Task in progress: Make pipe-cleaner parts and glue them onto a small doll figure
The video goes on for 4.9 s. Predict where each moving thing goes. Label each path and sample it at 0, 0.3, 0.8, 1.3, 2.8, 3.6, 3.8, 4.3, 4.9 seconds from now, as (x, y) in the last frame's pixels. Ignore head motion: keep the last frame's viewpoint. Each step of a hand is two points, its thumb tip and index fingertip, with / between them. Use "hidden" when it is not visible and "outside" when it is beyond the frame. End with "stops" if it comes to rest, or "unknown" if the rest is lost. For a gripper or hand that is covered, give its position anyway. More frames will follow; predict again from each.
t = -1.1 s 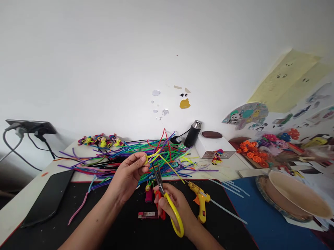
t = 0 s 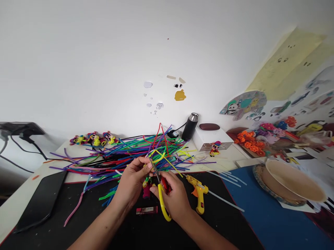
scissors with red and yellow handles: (160, 186) (160, 187) (164, 190) (169, 196) (157, 230) (147, 230) stops
small coiled yellow pipe-cleaner piece: (150, 165) (152, 168) hidden hidden (147, 165) (160, 174) (162, 176) stops
left hand: (155, 165)/(151, 164) (155, 164)/(151, 164) (159, 167)/(156, 167) (165, 173)/(162, 174) (147, 163)/(146, 160) (161, 173)/(161, 165) (164, 175)/(164, 167) (168, 178)/(166, 169) (170, 182)/(169, 170)
right hand: (151, 187)/(154, 178) (150, 187)/(153, 177) (157, 188)/(155, 184) (164, 197)/(161, 194) (150, 243)/(154, 232) (168, 168)/(166, 174) (166, 169)/(163, 174) (168, 169)/(166, 176) (169, 172)/(168, 179)

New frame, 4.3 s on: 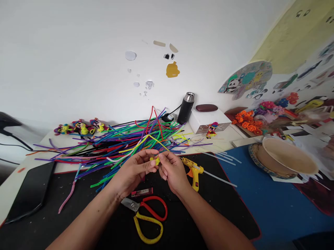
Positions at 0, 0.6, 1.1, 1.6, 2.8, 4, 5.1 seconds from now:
left hand: (158, 163)/(158, 154) (162, 167)/(161, 155) (163, 167)/(163, 155) (159, 162)/(161, 152) (160, 164)/(158, 161) (159, 160)/(152, 160) (155, 161)/(151, 157)
right hand: (160, 154)/(159, 161) (161, 156)/(160, 164) (162, 157)/(162, 165) (167, 155)/(165, 161) (163, 161)/(163, 164) (165, 155)/(161, 161) (166, 155)/(167, 162)

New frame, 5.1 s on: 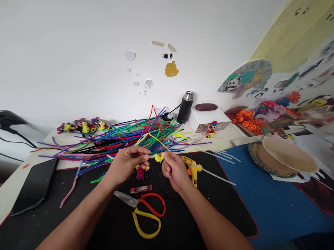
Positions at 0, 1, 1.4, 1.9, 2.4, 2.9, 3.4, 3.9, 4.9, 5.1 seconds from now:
left hand: (153, 157)/(150, 154) (157, 158)/(154, 160) (157, 157)/(155, 158) (157, 157)/(156, 159) (158, 159)/(154, 162) (157, 159)/(155, 160) (157, 159)/(155, 160) (155, 161)/(154, 163) stops
right hand: (164, 152)/(165, 160) (161, 154)/(160, 161) (162, 155)/(161, 161) (160, 156)/(159, 161) (158, 158)/(157, 161) (160, 156)/(159, 160) (161, 157)/(159, 160) (160, 158)/(158, 162) stops

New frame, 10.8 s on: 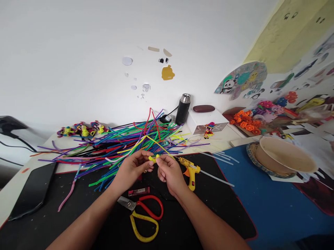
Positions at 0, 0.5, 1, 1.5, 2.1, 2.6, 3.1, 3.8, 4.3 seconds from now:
left hand: (156, 162)/(154, 157) (155, 160)/(155, 158) (157, 161)/(154, 167) (157, 159)/(154, 165) (156, 161)/(154, 163) (155, 160)/(154, 162) (155, 162)/(154, 161) (151, 156)/(151, 162) (156, 165)/(154, 159)

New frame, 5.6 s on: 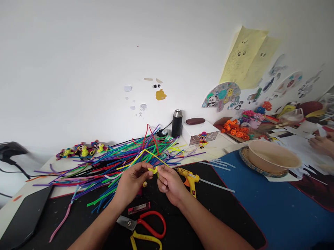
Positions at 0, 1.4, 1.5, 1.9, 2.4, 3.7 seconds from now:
small coiled yellow pipe-cleaner piece: (153, 171) (154, 171) (154, 172) (153, 190) stops
left hand: (155, 171)/(153, 170) (152, 169)/(150, 163) (146, 163)/(145, 158) (121, 153)/(119, 150) (100, 148)/(99, 148) (128, 164)/(131, 164)
right hand: (158, 166)/(159, 172) (158, 165)/(159, 171) (157, 166)/(159, 172) (153, 183)/(157, 188) (157, 184)/(159, 190) (141, 158)/(139, 154)

